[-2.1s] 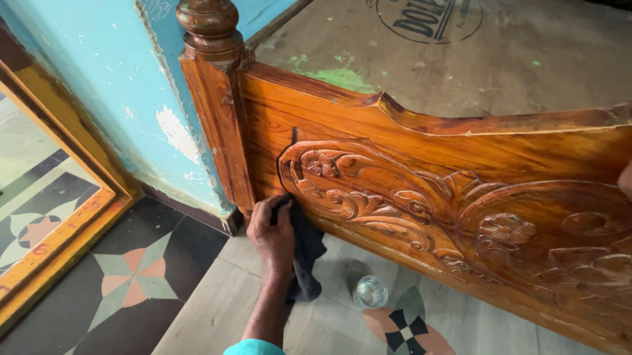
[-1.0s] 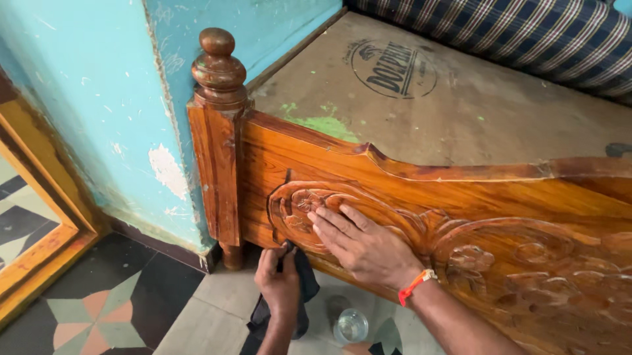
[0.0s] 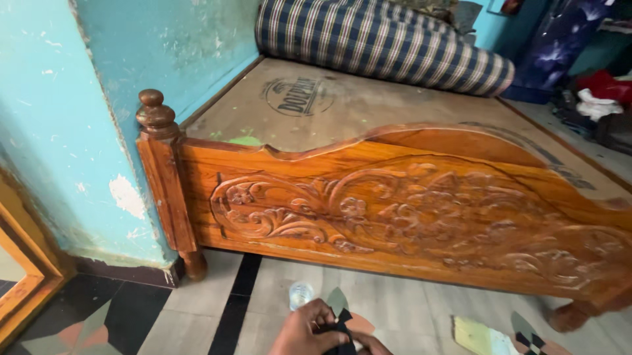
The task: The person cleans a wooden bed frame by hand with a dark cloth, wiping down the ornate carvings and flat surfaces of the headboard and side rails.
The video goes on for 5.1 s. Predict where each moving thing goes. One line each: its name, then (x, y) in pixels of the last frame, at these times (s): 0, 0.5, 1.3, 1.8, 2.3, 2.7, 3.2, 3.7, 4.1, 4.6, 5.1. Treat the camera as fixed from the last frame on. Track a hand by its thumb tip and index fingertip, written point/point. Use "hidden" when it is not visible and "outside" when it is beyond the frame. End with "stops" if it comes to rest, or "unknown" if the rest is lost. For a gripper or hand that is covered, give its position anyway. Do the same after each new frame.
black cloth with white print: (341, 337) outside (436, 250) (381, 221) (382, 214) (428, 209) (410, 211) (362, 195) (406, 221) (406, 224) (400, 218)
left hand: (344, 335)/(332, 321) outside (321, 186)/(323, 166) (319, 182)/(324, 162) (317, 180)/(321, 161) (316, 180)/(320, 159) (315, 182)/(317, 161) (317, 182)/(318, 161) (323, 183)/(320, 161) (338, 178)/(320, 160) (338, 178)/(321, 158)
right hand: (347, 344)/(353, 311) outside/(444, 340) (377, 242)/(371, 230) (362, 227)/(359, 216) (362, 216)/(354, 202) (402, 214)/(415, 197) (404, 192)/(401, 178) (351, 198)/(344, 183) (402, 184)/(402, 168) (413, 186)/(412, 168) (419, 187)/(417, 176)

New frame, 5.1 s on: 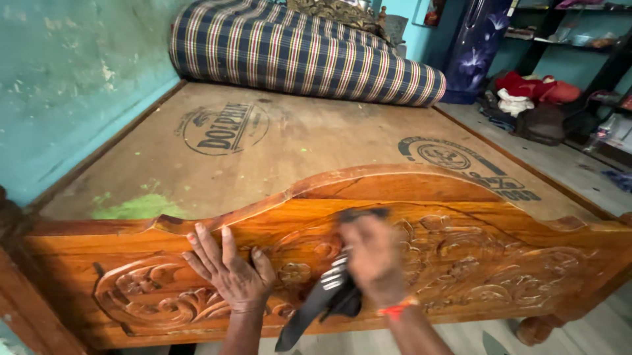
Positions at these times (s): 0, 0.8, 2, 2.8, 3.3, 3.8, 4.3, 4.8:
black cloth with white print: (334, 284) (339, 270) (450, 270) (496, 269) (535, 274) (479, 309) (444, 317) (444, 329)
left hand: (253, 247)/(225, 230) (255, 248)/(227, 229) (292, 250)/(276, 228) (382, 234)/(389, 208) (384, 235)/(389, 209) (380, 238)/(391, 211) stops
right hand: (350, 241)/(345, 230) (352, 221)/(350, 202) (520, 197)/(514, 189) (536, 199)/(531, 194) (574, 216)/(560, 209) (438, 285)/(450, 267) (459, 286)/(469, 263) (465, 295)/(482, 281)

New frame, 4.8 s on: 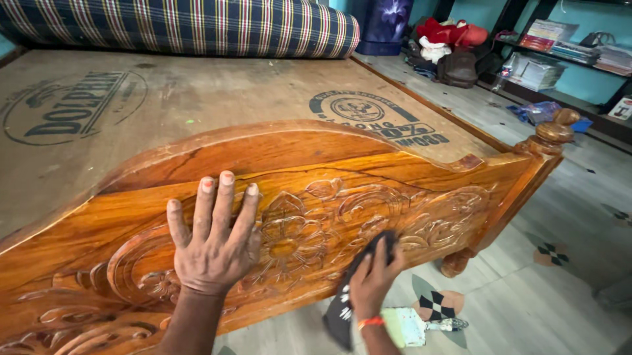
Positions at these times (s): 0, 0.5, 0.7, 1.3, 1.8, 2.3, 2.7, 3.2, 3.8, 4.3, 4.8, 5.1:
black cloth with white print: (348, 294) (343, 313) (318, 327) (345, 312) (325, 330) (317, 340) (301, 345) (321, 334) outside (348, 341) (380, 315) (390, 316)
left hand: (249, 221)/(253, 186) (248, 220)/(252, 186) (249, 220)/(252, 185) (248, 222)/(253, 185) (247, 221)/(253, 185) (248, 222)/(252, 186) (249, 223)/(253, 186) (250, 223)/(253, 185) (244, 223)/(251, 187) (247, 222)/(250, 187) (285, 291)/(310, 268) (289, 309)/(312, 286)
right hand: (367, 255)/(381, 238) (352, 287)/(353, 267) (325, 308)/(322, 287) (371, 274)/(377, 264) (347, 291)/(353, 285) (337, 314)/(329, 291) (314, 319)/(303, 300) (334, 308)/(325, 290) (274, 331)/(259, 314) (354, 301)/(339, 288) (403, 274)/(397, 264) (405, 284)/(398, 266)

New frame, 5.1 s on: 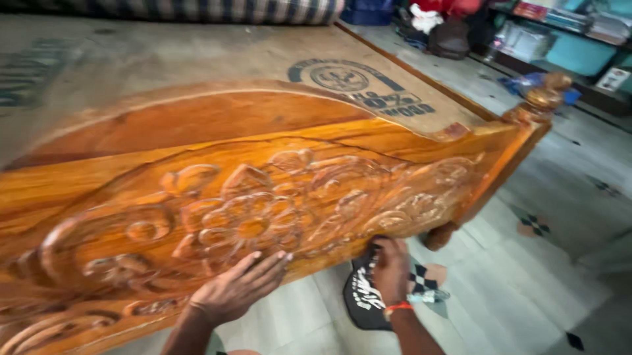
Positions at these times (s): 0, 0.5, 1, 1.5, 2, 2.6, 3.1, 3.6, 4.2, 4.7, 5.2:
black cloth with white print: (365, 291) (384, 274) (381, 276) (379, 278) (311, 290) outside outside outside outside outside outside
left hand: (258, 289)/(283, 264) (259, 285)/(281, 261) (258, 285)/(280, 261) (262, 285)/(281, 261) (214, 330)/(226, 302) outside/(78, 351) outside/(100, 353) outside outside outside outside
right hand: (382, 258)/(375, 241) (418, 245)/(410, 225) (397, 239)/(397, 228) (393, 249)/(389, 234) (326, 273)/(321, 259) (171, 335)/(155, 319) (224, 311)/(209, 295) (273, 309)/(270, 293) (253, 318)/(256, 293) outside/(148, 344) outside/(71, 349)

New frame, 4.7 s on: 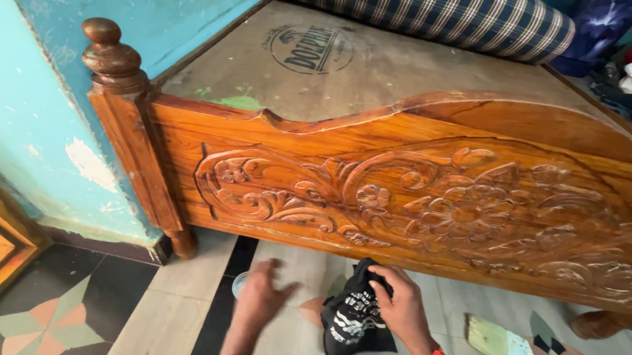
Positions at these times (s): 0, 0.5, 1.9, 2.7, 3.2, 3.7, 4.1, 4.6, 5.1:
black cloth with white print: (355, 314) (322, 297) (335, 262) (344, 260) (311, 255) (306, 263) (318, 267) (332, 265) (310, 258)
left hand: (296, 288)/(278, 263) (308, 260)/(308, 264) (322, 245)/(325, 245) (330, 248)/(325, 239) (298, 243)/(301, 241) (265, 259)/(290, 238) (319, 252)/(304, 251) (327, 248)/(319, 245) (297, 247)/(291, 243)
right hand: (372, 282)/(372, 267) (353, 254)/(346, 242) (338, 201)/(326, 184) stops

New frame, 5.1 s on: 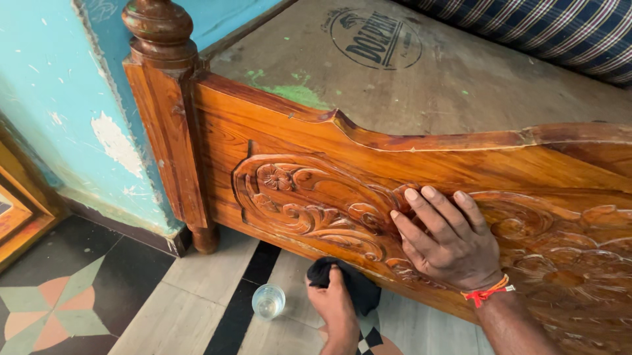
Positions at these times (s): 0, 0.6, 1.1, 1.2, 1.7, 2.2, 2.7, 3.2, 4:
black cloth with white print: (348, 283) (351, 283) (347, 279) (350, 281) (394, 302) (333, 268) (343, 235) (349, 254) (296, 194)
left hand: (334, 267)/(327, 261) (345, 264)/(337, 257) (339, 259)/(329, 253) (341, 259)/(333, 254) (387, 279)/(377, 273) (394, 282)/(384, 248) (402, 252)/(399, 215) (427, 266)/(408, 231) (324, 161)/(280, 149)
right hand: (403, 232)/(395, 212) (404, 231)/(394, 212) (405, 234)/(396, 212) (405, 234)/(397, 211) (405, 231)/(395, 211) (413, 235)/(400, 212) (427, 227)/(412, 198) (428, 226)/(412, 206) (436, 223)/(417, 206)

